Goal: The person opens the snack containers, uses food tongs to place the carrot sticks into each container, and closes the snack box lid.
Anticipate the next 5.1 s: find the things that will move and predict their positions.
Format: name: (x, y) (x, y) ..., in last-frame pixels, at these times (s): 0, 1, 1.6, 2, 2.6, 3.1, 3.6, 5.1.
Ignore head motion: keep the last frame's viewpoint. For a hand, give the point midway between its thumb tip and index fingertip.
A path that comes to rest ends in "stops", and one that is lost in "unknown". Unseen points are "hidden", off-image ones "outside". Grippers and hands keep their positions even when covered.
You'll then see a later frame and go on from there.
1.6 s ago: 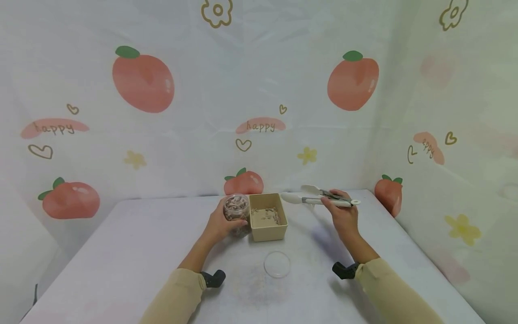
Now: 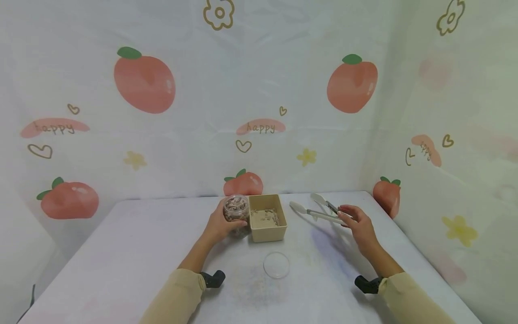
white and metal food tongs: (325, 212) (329, 223) stops
clear round plastic lid: (276, 265) (276, 265) (276, 265) (276, 265) (276, 265) (277, 263) (277, 263) (268, 213)
right hand: (339, 211) (344, 226) (343, 217) (325, 218) (294, 235) (273, 262) (273, 269) (262, 219)

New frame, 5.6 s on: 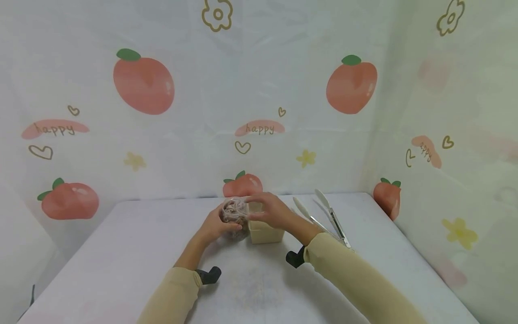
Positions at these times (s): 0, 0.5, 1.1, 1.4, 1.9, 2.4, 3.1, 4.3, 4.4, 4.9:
clear round plastic lid: (245, 207) (236, 204) stops
right hand: (243, 211) (229, 207) (227, 212) (225, 211) (230, 209) stops

